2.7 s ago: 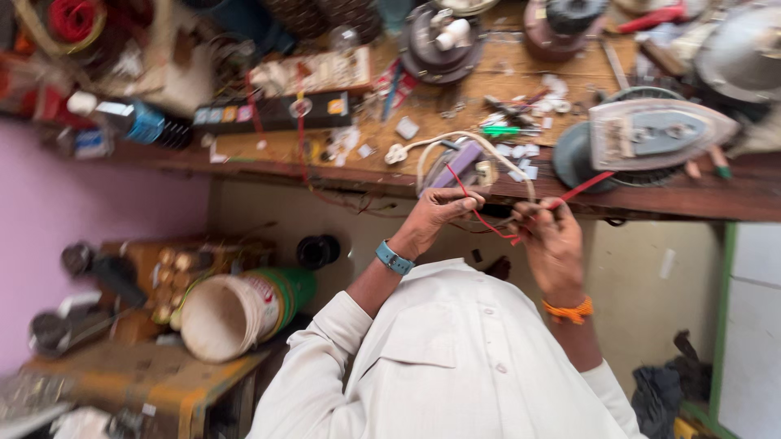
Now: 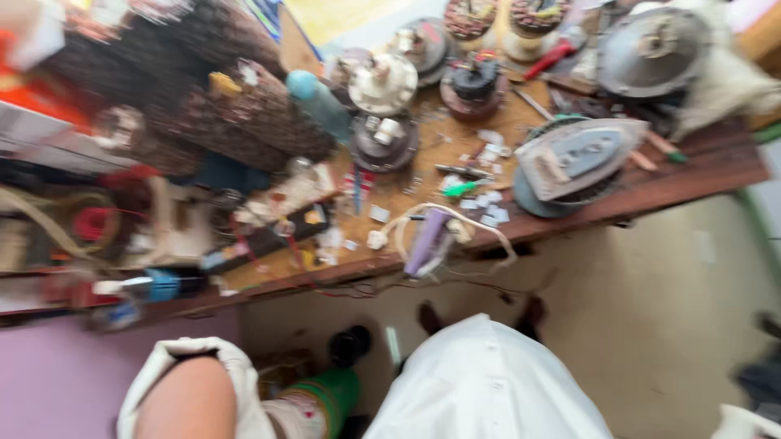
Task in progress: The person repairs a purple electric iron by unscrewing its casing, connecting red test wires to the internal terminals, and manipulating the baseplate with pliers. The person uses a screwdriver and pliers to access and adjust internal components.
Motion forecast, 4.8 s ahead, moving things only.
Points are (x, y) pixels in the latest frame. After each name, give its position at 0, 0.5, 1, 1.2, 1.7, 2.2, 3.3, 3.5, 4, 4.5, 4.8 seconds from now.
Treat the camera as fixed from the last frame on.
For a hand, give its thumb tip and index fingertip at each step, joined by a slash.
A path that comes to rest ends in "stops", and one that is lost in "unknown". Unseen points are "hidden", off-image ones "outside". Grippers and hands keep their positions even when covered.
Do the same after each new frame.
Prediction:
purple electric iron: (430, 240) (430, 240) (430, 240) (435, 237) (434, 229) (431, 244) (431, 244) (431, 244) (435, 242) (394, 239) (397, 241)
white power cord with plug: (461, 217) (461, 217) (469, 210) (494, 186) (444, 194) (451, 229) (342, 338) hidden hidden hidden hidden
right hand: (700, 408)/(671, 389) (535, 270)/(526, 263) (504, 238)/(498, 235) (514, 200)/(506, 194) (471, 207)/(454, 186) (517, 258)/(495, 238) (483, 276)/(475, 264) (489, 277)/(480, 266) (527, 282)/(518, 273) (511, 266)/(502, 263) (475, 241)/(468, 241)

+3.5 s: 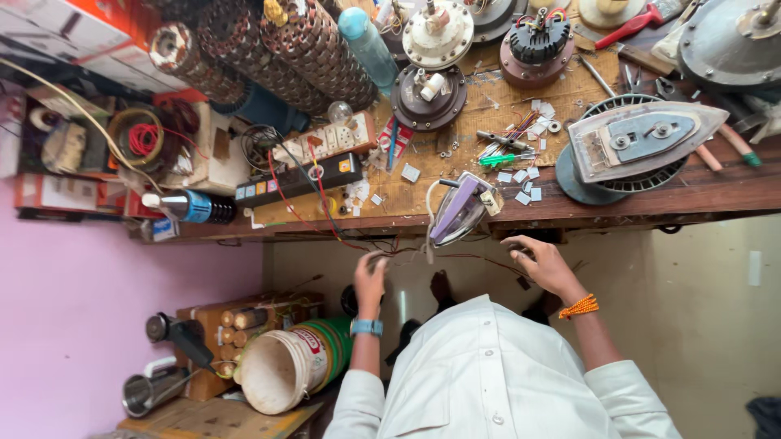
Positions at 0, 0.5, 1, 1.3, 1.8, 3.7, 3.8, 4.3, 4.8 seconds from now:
purple electric iron: (460, 210) (465, 209) (423, 198) (426, 201) (429, 208) (434, 203) (433, 207) (432, 207) (441, 205)
left hand: (384, 255)/(382, 248) (459, 223)/(451, 198) (399, 201)/(418, 202) (412, 208)/(419, 204) (409, 212)/(418, 214) (422, 214)/(410, 191) (420, 217)/(408, 192) (419, 225)/(413, 198) (439, 219)/(428, 207)
right hand: (513, 254)/(506, 241) (552, 265)/(544, 255) (538, 247)/(530, 242) (506, 215)/(498, 214) (516, 219)/(507, 217) (708, 294)/(680, 270) (686, 293)/(660, 269) (564, 249)/(551, 237) (506, 231)/(496, 229)

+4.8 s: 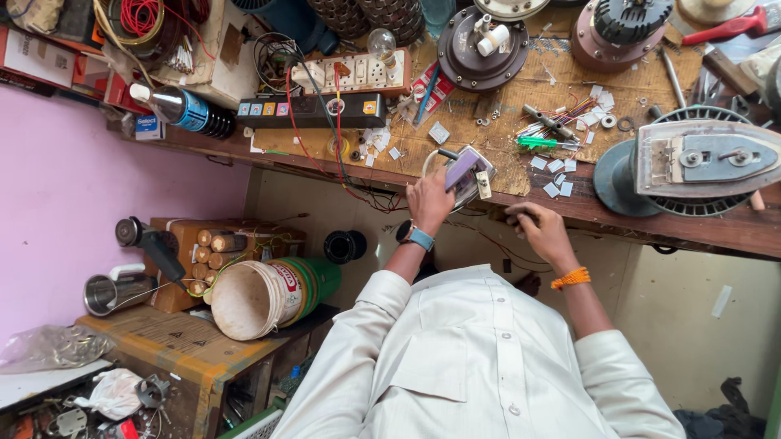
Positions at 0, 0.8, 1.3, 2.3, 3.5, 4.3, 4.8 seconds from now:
purple electric iron: (464, 173) (428, 167) (438, 179) (456, 190) (418, 169) (404, 187) (406, 184)
pink-handled pliers: (757, 200) (757, 200) (757, 200) (757, 200) (757, 200) (780, 161) outside
left hand: (453, 187)/(445, 172) (427, 180)/(432, 165) (434, 194)/(437, 176) (454, 205)/(456, 198) (426, 208)/(433, 193) (424, 232)/(420, 195) (435, 233)/(429, 193)
right hand: (520, 216)/(510, 211) (542, 211)/(533, 205) (517, 204)/(509, 202) (474, 215)/(473, 202) (481, 229)/(469, 208) (704, 154)/(748, 129) (776, 219)/outside

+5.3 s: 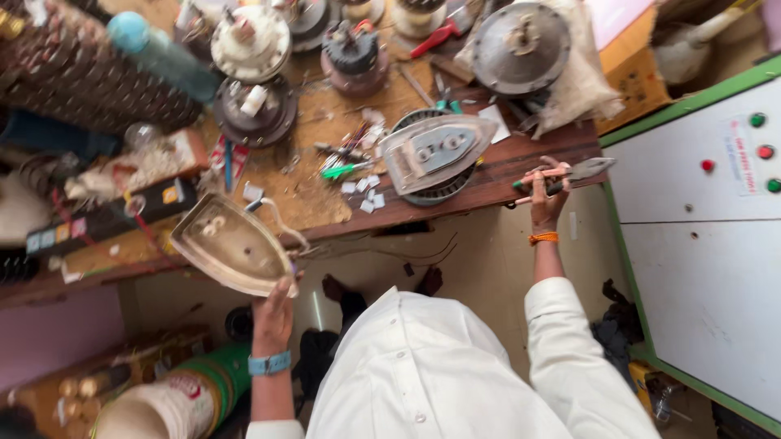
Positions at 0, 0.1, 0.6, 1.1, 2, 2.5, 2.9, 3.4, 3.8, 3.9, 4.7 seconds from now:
purple electric iron: (234, 246) (241, 245) (245, 232) (265, 202) (283, 194) (284, 201) (272, 197) (301, 206) (303, 210) stops
pink-handled pliers: (566, 176) (552, 180) (521, 279) (411, 265) (268, 221) (271, 225) (371, 239) (335, 267) (337, 272) (322, 274) (333, 281)
left hand: (286, 281)/(283, 255) (281, 281)/(296, 262) (299, 256)/(281, 240) (312, 230)/(272, 218) (313, 224)/(279, 204) (320, 226)/(290, 207) (283, 218)/(280, 207) (318, 263)/(284, 228) (334, 270)/(294, 228) (334, 271)/(293, 229) (326, 275)/(292, 236)
right hand: (544, 166)/(559, 153) (544, 171)/(553, 157) (530, 256)/(530, 249) (436, 273)/(426, 254) (286, 198)/(270, 207) (312, 208)/(293, 223) (388, 243)/(376, 232) (381, 278)/(363, 260) (391, 274)/(361, 259) (387, 276)/(364, 269) (358, 271)/(355, 281)

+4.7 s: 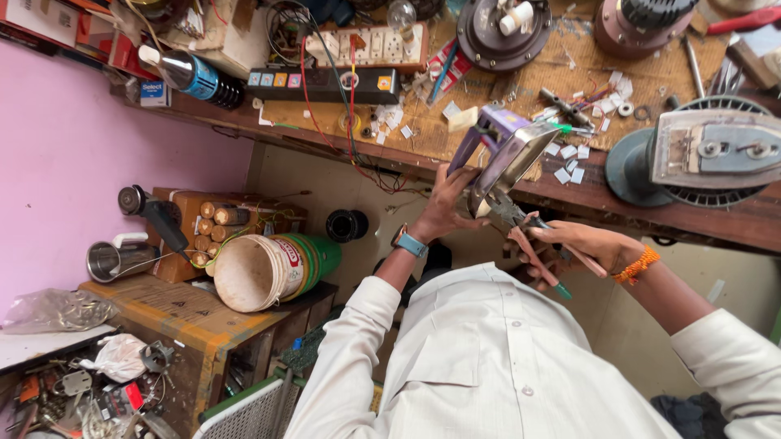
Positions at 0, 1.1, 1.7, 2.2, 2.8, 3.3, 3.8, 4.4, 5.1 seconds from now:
purple electric iron: (502, 151) (418, 155) (394, 148) (391, 232) (361, 286) (366, 287) (348, 292) (345, 289) (356, 300)
pink-handled pliers: (527, 233) (504, 142) (515, 147) stops
left hand: (486, 221)/(478, 169) (428, 205)/(417, 177) (388, 202)/(391, 173) (406, 291)/(392, 255) (376, 328)/(364, 298) (368, 327)/(364, 296) (352, 329)/(353, 307) (346, 322)/(349, 305) (360, 324)/(359, 308)
right hand: (536, 234)/(517, 242) (509, 169)/(526, 145) (565, 316)/(560, 313) (497, 257)/(492, 261) (446, 138)/(451, 138) (451, 130)/(462, 132) (436, 149)/(437, 147) (473, 173)/(482, 175) (470, 167)/(485, 167)

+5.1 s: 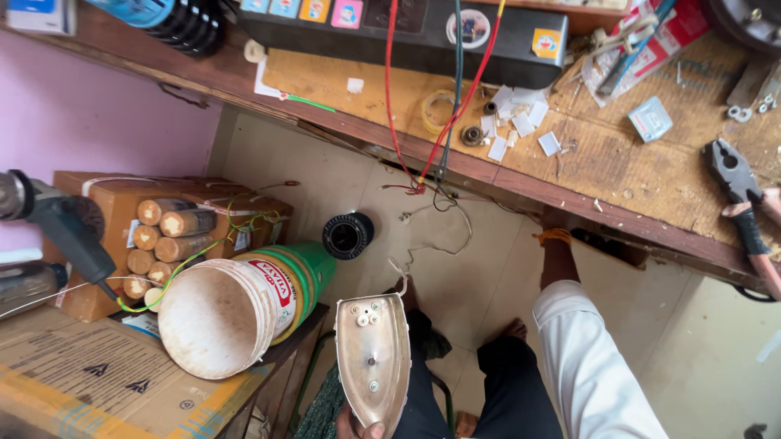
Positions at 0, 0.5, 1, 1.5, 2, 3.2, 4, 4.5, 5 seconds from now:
purple electric iron: (372, 360) (371, 298) (742, 323) outside outside outside outside outside outside
left hand: (383, 405)/(373, 366) (396, 332)/(386, 285) outside/(648, 313) outside outside outside/(741, 211) outside/(757, 219) outside/(744, 215) outside/(762, 213)
right hand: (539, 183)/(554, 184) (562, 397)/(533, 367) unknown

